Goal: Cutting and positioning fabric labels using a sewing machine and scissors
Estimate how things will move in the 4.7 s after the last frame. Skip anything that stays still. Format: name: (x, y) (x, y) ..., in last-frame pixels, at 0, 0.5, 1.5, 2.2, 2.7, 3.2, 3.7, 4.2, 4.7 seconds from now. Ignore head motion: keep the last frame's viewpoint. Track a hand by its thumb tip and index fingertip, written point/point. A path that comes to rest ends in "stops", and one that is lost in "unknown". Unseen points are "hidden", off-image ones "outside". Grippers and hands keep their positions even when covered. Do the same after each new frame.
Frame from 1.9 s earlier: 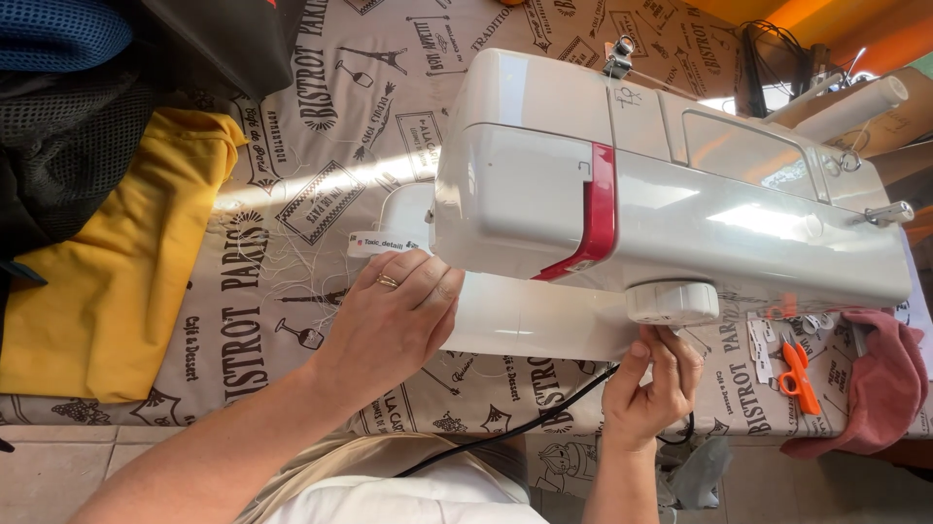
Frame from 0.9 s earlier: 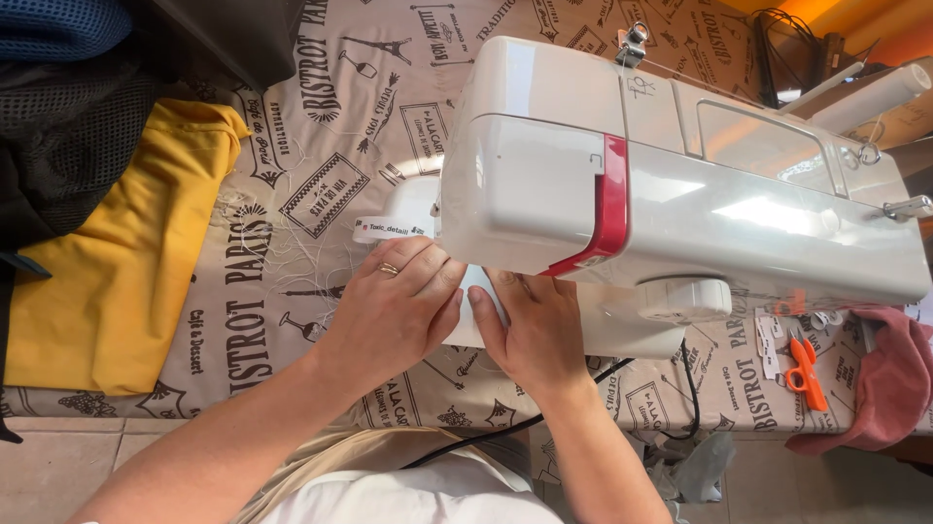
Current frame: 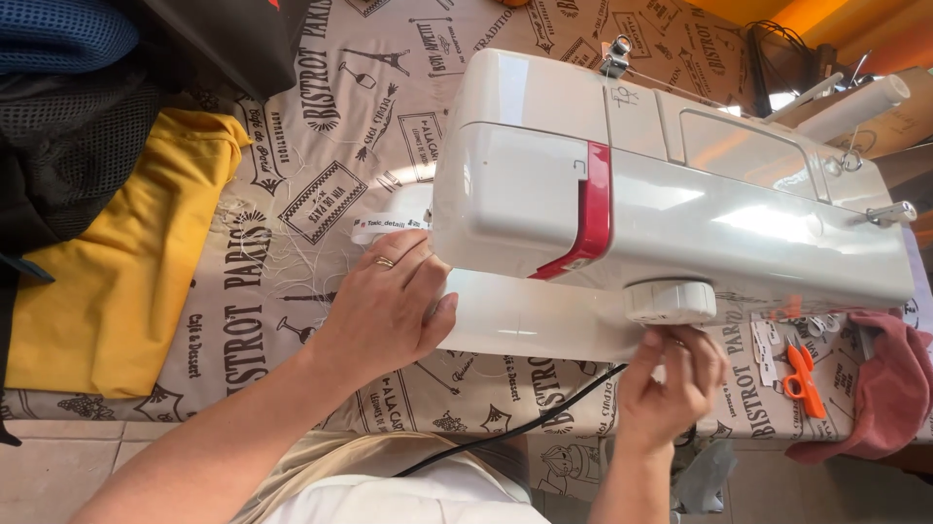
orange thread snips: (803, 380) (803, 380) (803, 380) (806, 371) (854, 416) (512, 426) (362, 372) (354, 372) (394, 345)
white printed fabric label: (394, 226) (395, 224) hidden hidden hidden (347, 252) (311, 312) (304, 306) (326, 335)
left hand: (451, 293)/(436, 276) (450, 295)/(441, 277) (427, 257)/(421, 258) (445, 242)/(444, 224) (426, 237)/(417, 243) (341, 246)/(325, 214) (314, 307)/(273, 279) (310, 304)/(267, 282) (334, 336)/(308, 302)
right hand: (662, 336)/(662, 333) (656, 346)/(665, 331) (557, 324)/(564, 301) (801, 374)/(825, 373) (835, 408)/(852, 410) (517, 404)/(493, 377) (363, 318)/(336, 329) (350, 316)/(325, 331) (342, 360)/(372, 302)

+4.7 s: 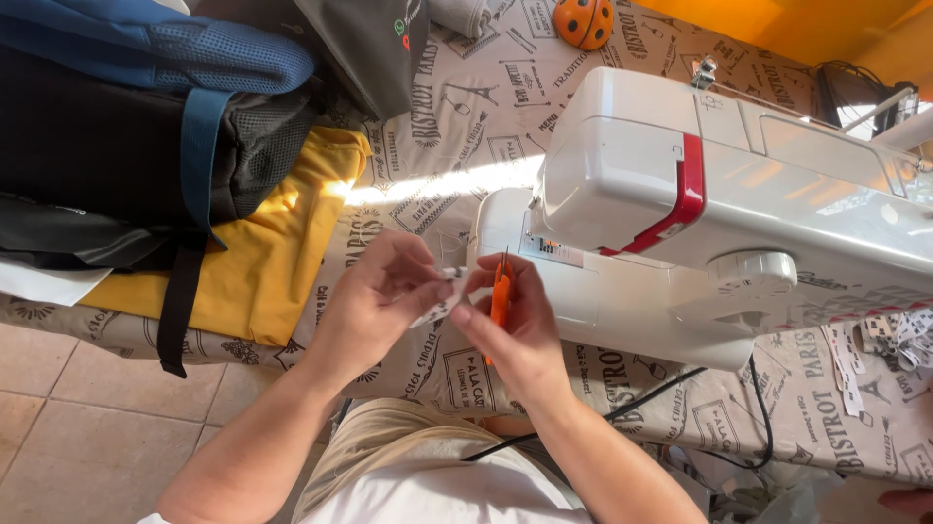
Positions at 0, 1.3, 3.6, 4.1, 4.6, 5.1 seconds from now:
orange thread snips: (500, 301) (526, 344) (906, 397) (913, 430) stops
white printed fabric label: (443, 293) (471, 320) hidden hidden hidden hidden
white printed fabric label: hidden hidden (829, 346) (834, 357) outside (851, 470)
left hand: (451, 293)/(433, 263) (465, 333)/(473, 326) unknown
right hand: (457, 311)/(476, 274) (512, 359)/(515, 323) (884, 390)/(917, 391) (836, 405)/(850, 409) outside outside

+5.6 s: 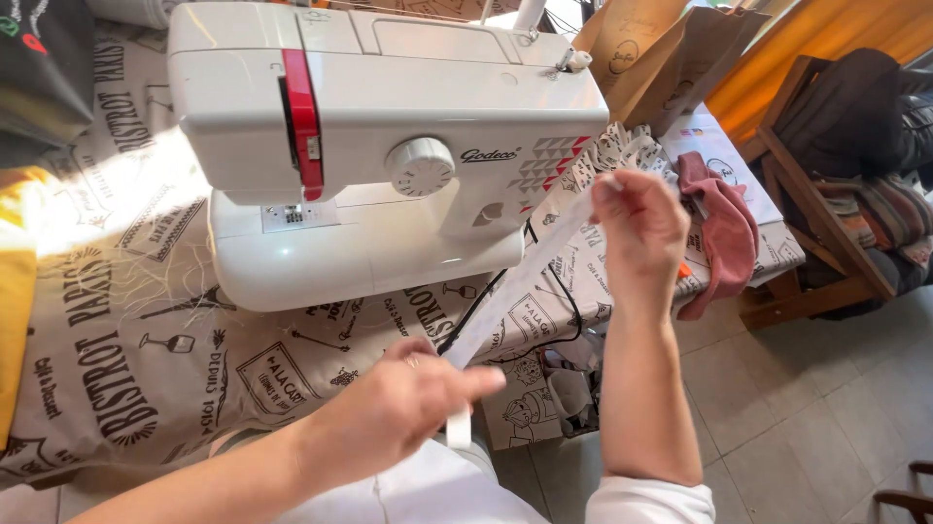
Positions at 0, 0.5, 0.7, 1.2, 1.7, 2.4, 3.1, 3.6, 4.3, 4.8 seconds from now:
white printed fabric label: (513, 285) (436, 316) (423, 323) (422, 307) (409, 365) (427, 298) (431, 292) (431, 294) (418, 299) (415, 298)
left hand: (448, 396)/(485, 377) (447, 342)/(438, 336) (414, 299)/(437, 319) (396, 285)/(421, 288) (415, 307)/(437, 330) (405, 300)/(413, 286) (417, 298)/(432, 305) (412, 294)/(425, 299) (403, 299)/(417, 307) (390, 285)/(415, 313)
right hand: (594, 193)/(607, 180) (455, 298)/(442, 287) (441, 292)/(439, 283) (447, 274)/(444, 264) (434, 314)/(426, 336) (467, 292)/(447, 292) (437, 300)/(456, 293) (445, 300)/(456, 294) (423, 302)/(452, 271) (416, 299)/(454, 270)

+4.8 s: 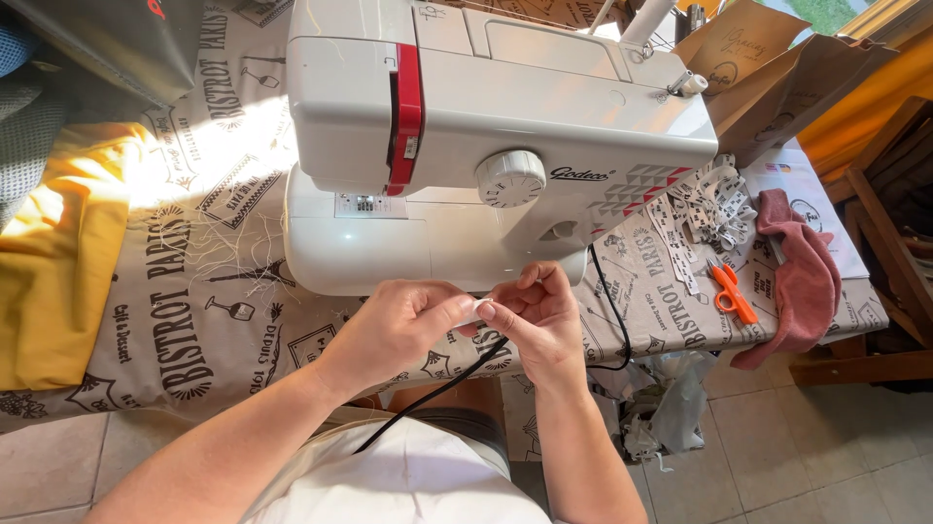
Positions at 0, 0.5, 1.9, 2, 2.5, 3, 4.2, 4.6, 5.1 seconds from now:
white printed fabric label: (475, 307) (466, 307) (338, 228) (339, 222) (318, 214) (310, 212) (281, 205) (286, 207) (266, 211)
left hand: (459, 295)/(478, 326) (462, 310)/(474, 315) (297, 219)/(296, 224) (291, 209)/(287, 224) (243, 204)/(247, 199) (349, 251)/(355, 238) (360, 244)/(356, 216) stops
right hand: (479, 311)/(520, 286) (476, 311)/(516, 290) (390, 231)/(396, 235) (392, 223)/(400, 228) (395, 216)/(421, 221) (385, 210)/(408, 225) (427, 204)/(418, 202) (410, 204)/(407, 215) (749, 201)/(742, 195)

